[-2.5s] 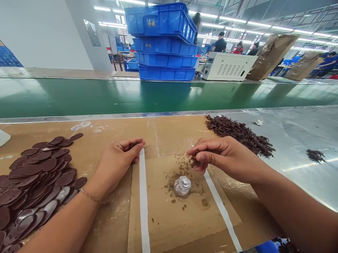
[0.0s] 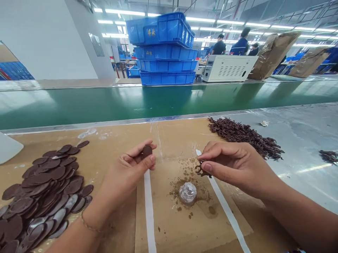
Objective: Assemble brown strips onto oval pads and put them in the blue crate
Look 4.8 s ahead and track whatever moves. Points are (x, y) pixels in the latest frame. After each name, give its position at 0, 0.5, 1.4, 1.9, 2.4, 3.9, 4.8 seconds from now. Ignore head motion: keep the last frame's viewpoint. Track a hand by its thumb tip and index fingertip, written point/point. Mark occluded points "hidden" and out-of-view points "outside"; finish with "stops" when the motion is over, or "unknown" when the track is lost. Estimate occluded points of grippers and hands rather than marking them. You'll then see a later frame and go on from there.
brown oval pad: (146, 152) (165, 164) (170, 167) (171, 167) (171, 168) (161, 165) (161, 165)
small brown strip: (202, 169) (189, 165) (184, 165) (180, 167) (177, 168) (164, 162) (164, 162)
left hand: (157, 153)/(154, 140) (173, 173)/(172, 151) (181, 178)/(173, 156) (182, 178)/(174, 157) (181, 179)/(177, 160) (170, 173)/(164, 155) (171, 173)/(164, 157)
right hand: (200, 166)/(199, 164) (194, 162)/(189, 160) (187, 163)/(183, 163) (184, 168)/(180, 167) (182, 170)/(180, 169) (162, 165)/(164, 173) (162, 168)/(165, 169)

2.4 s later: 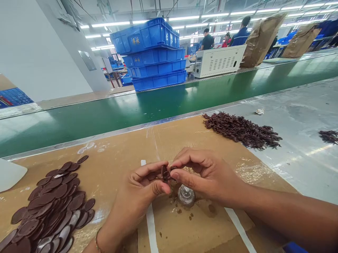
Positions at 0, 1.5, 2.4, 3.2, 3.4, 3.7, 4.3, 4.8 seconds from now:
brown oval pad: (164, 174) (152, 173) stops
small brown strip: (168, 174) (154, 169) stops
left hand: (174, 184)/(169, 165) (160, 180)/(156, 162) stops
right hand: (172, 175)/(170, 174) (151, 173)/(155, 180) (151, 176)/(156, 176) (151, 178)/(156, 179) (151, 178)/(156, 178) (150, 177)/(155, 179) (151, 176)/(154, 177) (149, 175)/(153, 177)

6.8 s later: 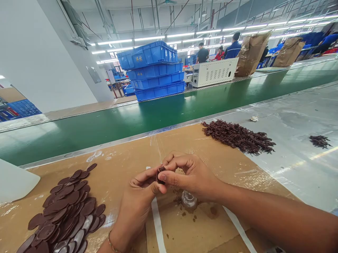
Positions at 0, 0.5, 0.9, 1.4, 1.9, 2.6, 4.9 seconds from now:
brown oval pad: (161, 176) (161, 176) (161, 176) (160, 176) (160, 176) (160, 173) outside
small brown strip: (162, 171) (162, 171) (162, 171) (161, 171) (162, 171) (161, 172) outside
right hand: (159, 177)/(163, 181) (159, 178)/(164, 181) (159, 178)/(163, 181) (158, 178)/(162, 181) (158, 177)/(161, 180) (162, 177)/(160, 176) outside

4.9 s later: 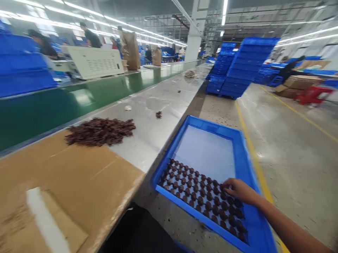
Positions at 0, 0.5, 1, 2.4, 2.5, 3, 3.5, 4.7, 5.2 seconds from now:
right hand: (223, 188)/(225, 188) (161, 143)/(161, 146) (109, 146)/(115, 143) outside outside outside outside unknown

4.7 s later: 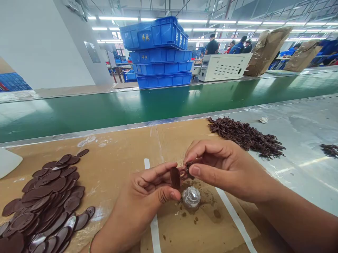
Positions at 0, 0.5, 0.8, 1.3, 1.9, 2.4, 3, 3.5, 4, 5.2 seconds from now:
small brown strip: (188, 171) (181, 174) (181, 174) (179, 175) (179, 177) (174, 173) stops
left hand: (184, 188)/(181, 165) (182, 187)/(180, 164) (182, 186)/(180, 165) (183, 185)/(183, 168) (181, 187)/(185, 179) (178, 183)/(178, 170) (176, 178)/(175, 168) (174, 180)/(174, 169) (174, 182)/(174, 183) (174, 181)/(174, 170)
right hand: (188, 170)/(189, 167) (184, 177)/(182, 174) (183, 178)/(182, 175) (182, 181)/(187, 180) (178, 186)/(187, 182) (174, 176)/(179, 177) (171, 183)/(178, 179) stops

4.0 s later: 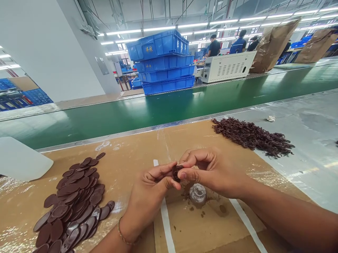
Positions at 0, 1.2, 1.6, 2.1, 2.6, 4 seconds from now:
left hand: (181, 178)/(181, 178) (181, 177)/(181, 167) (183, 177)/(181, 182) (183, 175)/(181, 176) (182, 175)/(181, 180) (185, 181)/(183, 171)

